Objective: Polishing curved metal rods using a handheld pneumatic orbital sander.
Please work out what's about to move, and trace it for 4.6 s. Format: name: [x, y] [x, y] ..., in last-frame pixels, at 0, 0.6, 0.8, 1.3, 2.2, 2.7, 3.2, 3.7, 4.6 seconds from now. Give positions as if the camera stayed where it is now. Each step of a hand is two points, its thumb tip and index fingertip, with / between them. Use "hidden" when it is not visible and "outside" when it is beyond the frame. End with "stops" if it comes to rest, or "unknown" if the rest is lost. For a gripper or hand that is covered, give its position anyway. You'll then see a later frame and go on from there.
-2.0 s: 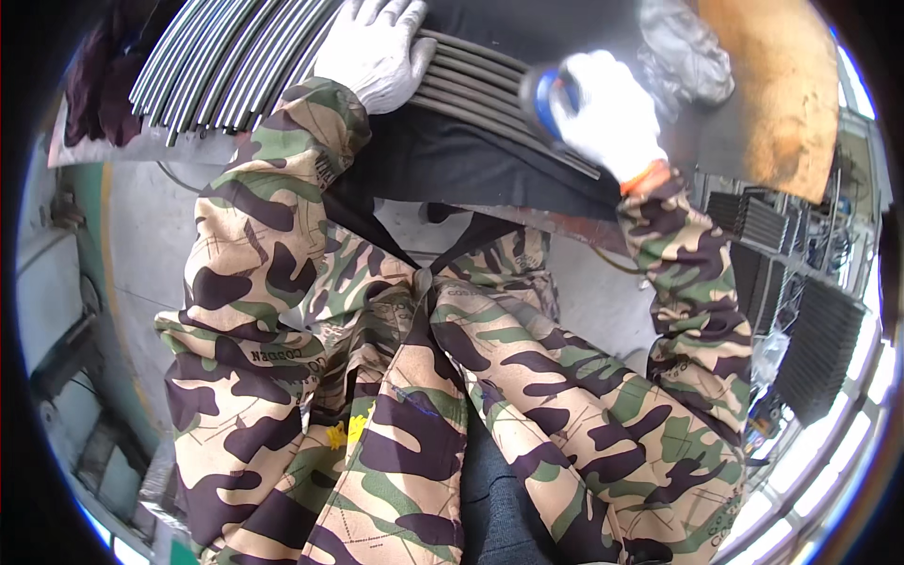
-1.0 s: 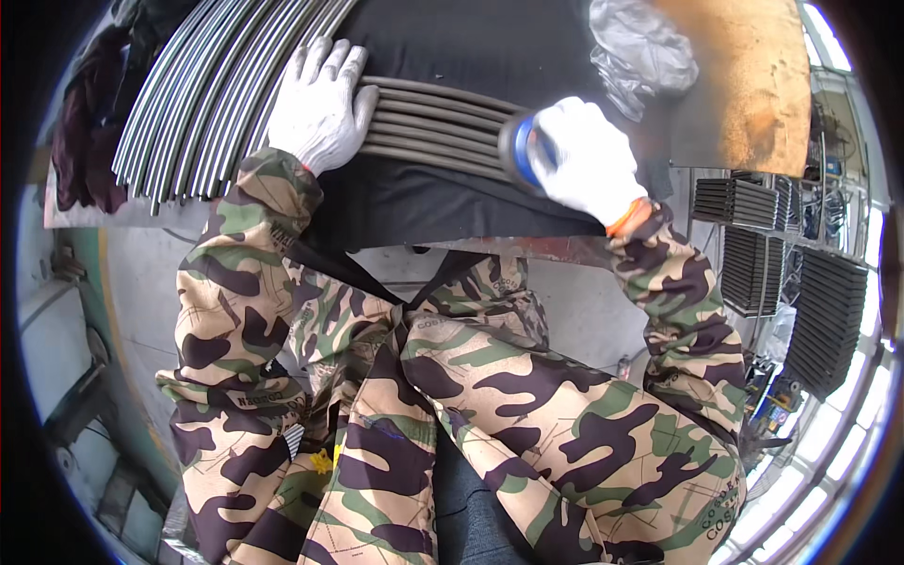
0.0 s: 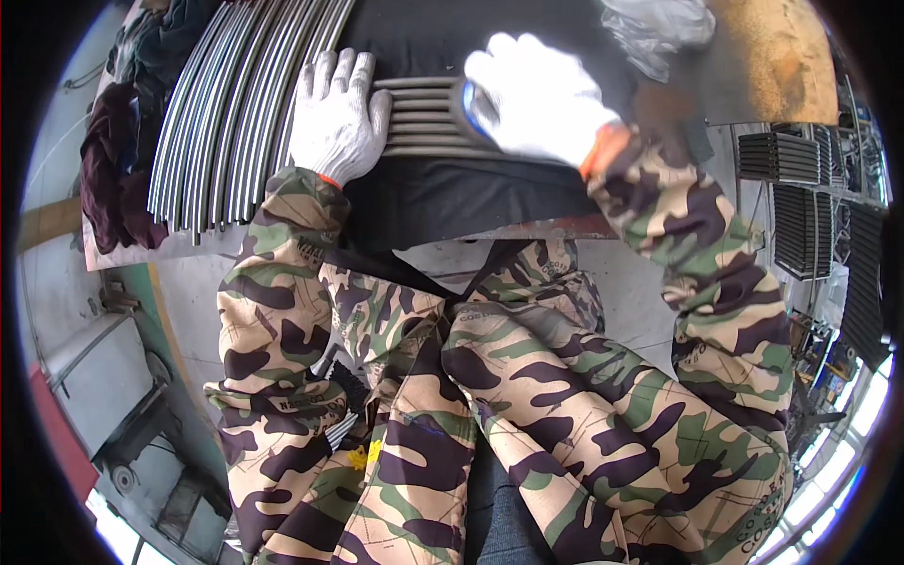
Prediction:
blue and orange pneumatic orbital sander: [480, 107] [495, 110] [506, 84] [541, 111] [502, 116] [465, 90] [459, 115] [509, 76] [526, 61]
small bunch of curved metal rods: [445, 117] [450, 116] [462, 120] [462, 116] [455, 118] [449, 125] [433, 109] [466, 110] [457, 126]
left hand: [379, 94]/[365, 56] [382, 88]/[365, 51] [380, 86]/[367, 48] [368, 88]/[360, 50] [376, 85]/[368, 46] [384, 81]/[374, 44] [386, 71]/[371, 38] [389, 72]/[375, 38] [365, 118]/[350, 77]
right hand: [483, 91]/[484, 73] [496, 98]/[502, 80] [509, 70]/[511, 53] [544, 99]/[548, 81] [506, 100]/[506, 81] [466, 76]/[465, 57] [457, 97]/[460, 75] [513, 56]/[526, 43] [525, 41]/[528, 24]

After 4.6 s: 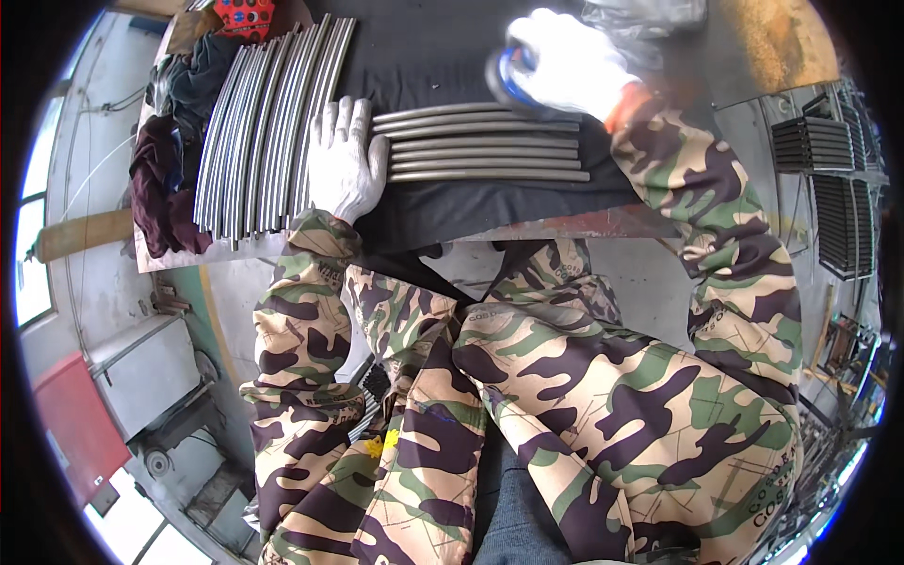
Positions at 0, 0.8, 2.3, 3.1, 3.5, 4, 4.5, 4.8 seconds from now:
blue and orange pneumatic orbital sander: [518, 75] [676, 75] [684, 90] stops
small bunch of curved metal rods: [463, 141] [449, 139] [440, 142] [450, 127] [453, 128] stops
left hand: [378, 138]/[361, 102] [354, 130]/[342, 94] [388, 182]/[354, 111] [391, 181]/[355, 111] [396, 172]/[361, 106] [384, 189]/[352, 115] [395, 188]/[353, 111] [403, 177]/[360, 99]
right hand: [516, 56]/[518, 40] [672, 55]/[685, 46] [507, 187]/[500, 132] [527, 129]/[540, 74] [535, 120]/[541, 74] [532, 131]/[539, 83] [538, 129]/[552, 76] [540, 128]/[552, 71]

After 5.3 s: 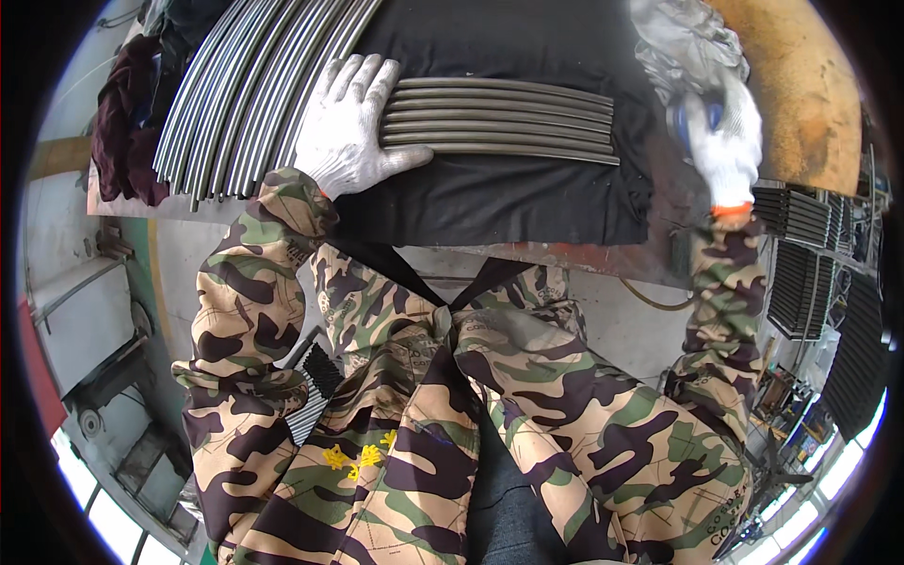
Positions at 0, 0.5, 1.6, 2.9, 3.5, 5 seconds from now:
blue and orange pneumatic orbital sander: [699, 124] [686, 126] [546, 101] [474, 93] [467, 87] [585, 90]
small bunch of curved metal rods: [480, 116] [466, 117] [469, 109] [444, 118] [447, 120] [488, 104]
left hand: [421, 147]/[389, 62] [411, 143]/[380, 63] [413, 108]/[386, 50] [404, 110]/[388, 65] [405, 107]/[390, 63] [395, 88]/[377, 43]
right hand: [689, 93]/[716, 65] [684, 109]/[701, 97] [546, 83]/[560, 62] [476, 70]/[484, 49] [468, 59]/[482, 44] [591, 69]/[604, 59]

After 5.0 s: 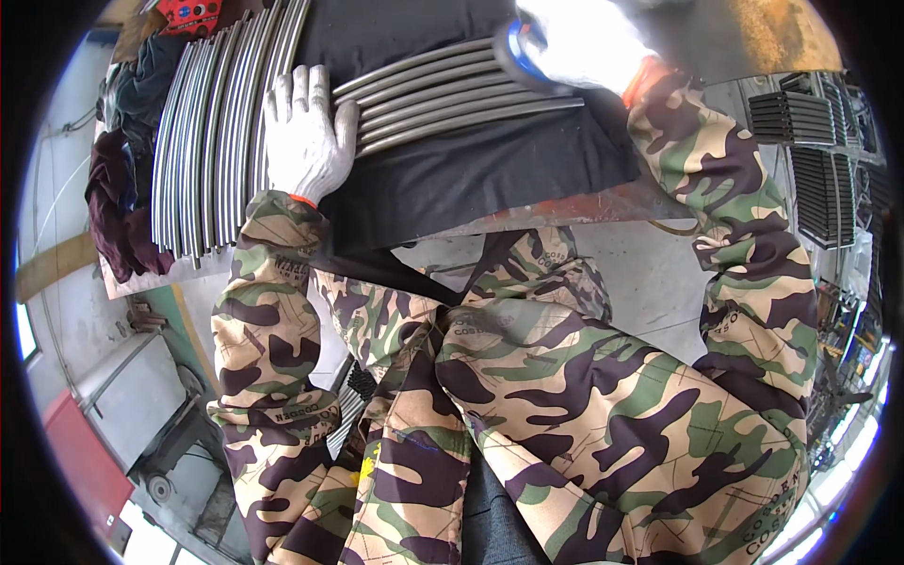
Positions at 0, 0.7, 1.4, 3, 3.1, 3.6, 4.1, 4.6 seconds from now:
blue and orange pneumatic orbital sander: [528, 51] [510, 68] [423, 82] [414, 71] [426, 62] [491, 72] [521, 47] [510, 73]
small bunch of curved metal rods: [441, 90] [437, 89] [410, 94] [425, 115] [434, 110] [434, 96] [455, 87] [443, 94]
left hand: [346, 102]/[317, 66] [356, 95]/[326, 62] [363, 86]/[336, 53] [377, 110]/[347, 74] [384, 109]/[354, 72] [380, 81]/[346, 49] [366, 83]/[339, 50] [366, 94]/[339, 57]
right hand: [527, 28]/[539, 13] [511, 45]/[522, 27] [432, 54]/[430, 36] [418, 51]/[420, 27] [422, 43]/[426, 19] [493, 50]/[496, 31] [513, 29]/[516, 11] [509, 42]/[516, 29]

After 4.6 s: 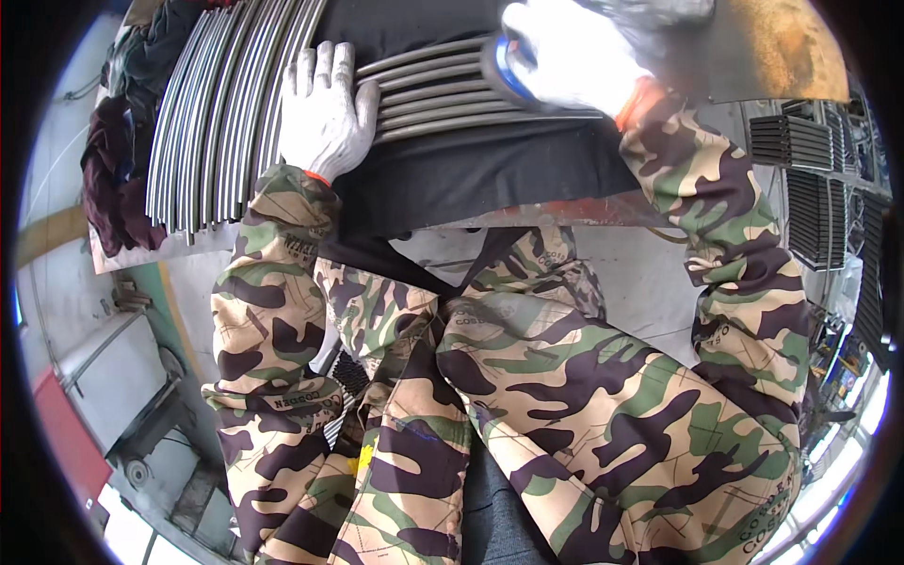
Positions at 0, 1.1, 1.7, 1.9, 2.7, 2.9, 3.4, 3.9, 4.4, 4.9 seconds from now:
blue and orange pneumatic orbital sander: [514, 68] [409, 69] [426, 80] [429, 73] [560, 21] [642, 39] [658, 63] [673, 49] stops
small bunch of curved metal rods: [445, 89] [429, 97] [431, 96] [448, 107] [451, 99] [451, 94] [431, 102] [428, 108] [433, 99] [451, 93]
left hand: [366, 84]/[342, 46] [368, 73]/[346, 41] [376, 78]/[354, 44] [388, 90]/[369, 53] [364, 118]/[345, 75] [376, 131]/[339, 76] [352, 157]/[323, 86] unknown
right hand: [516, 39]/[524, 26] [431, 45]/[441, 30] [446, 50]/[456, 35] [439, 43]/[449, 29] [529, 5]/outside [620, 24]/[630, 12] [649, 45]/[663, 33] [525, 130]/[517, 58] [521, 114]/[521, 40] [551, 145]/[554, 71]

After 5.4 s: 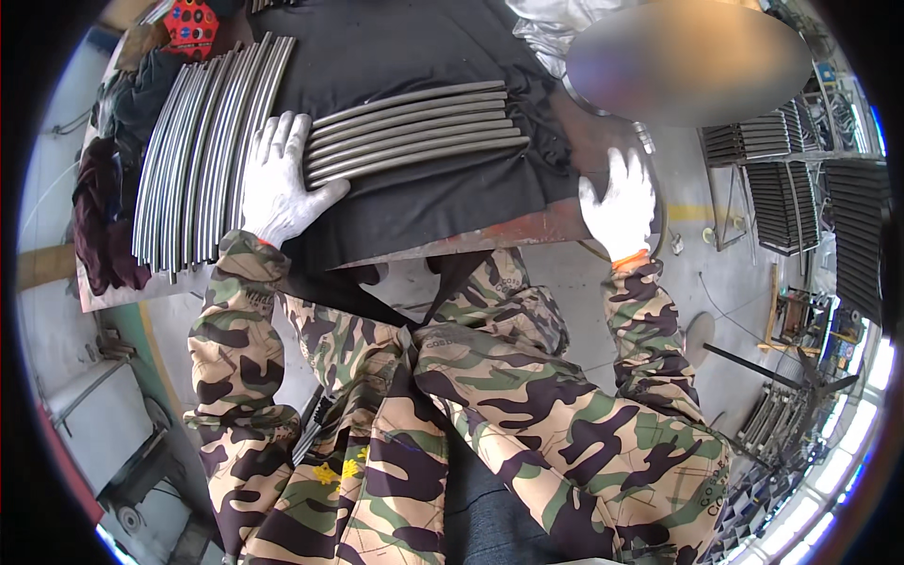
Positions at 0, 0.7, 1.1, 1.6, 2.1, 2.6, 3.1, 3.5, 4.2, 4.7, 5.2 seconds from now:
left hand: [333, 182]/[300, 118] [323, 172]/[299, 126] [345, 167]/[309, 112] [329, 178]/[295, 128] [318, 172]/[304, 126] [315, 156]/[298, 115] [326, 154]/[297, 114] [324, 137]/[298, 104] [317, 137]/[289, 106] [321, 123]/[295, 96] [317, 125]/[310, 106]
right hand: [585, 182]/[612, 150] [541, 172]/[552, 131] [365, 172]/[356, 117] [382, 170]/[375, 105] [352, 168]/[347, 111] [457, 128]/[459, 69] [343, 193]/[329, 132] [434, 163]/[428, 95] [490, 156]/[475, 105] [487, 140]/[487, 82] [323, 215]/[321, 135]

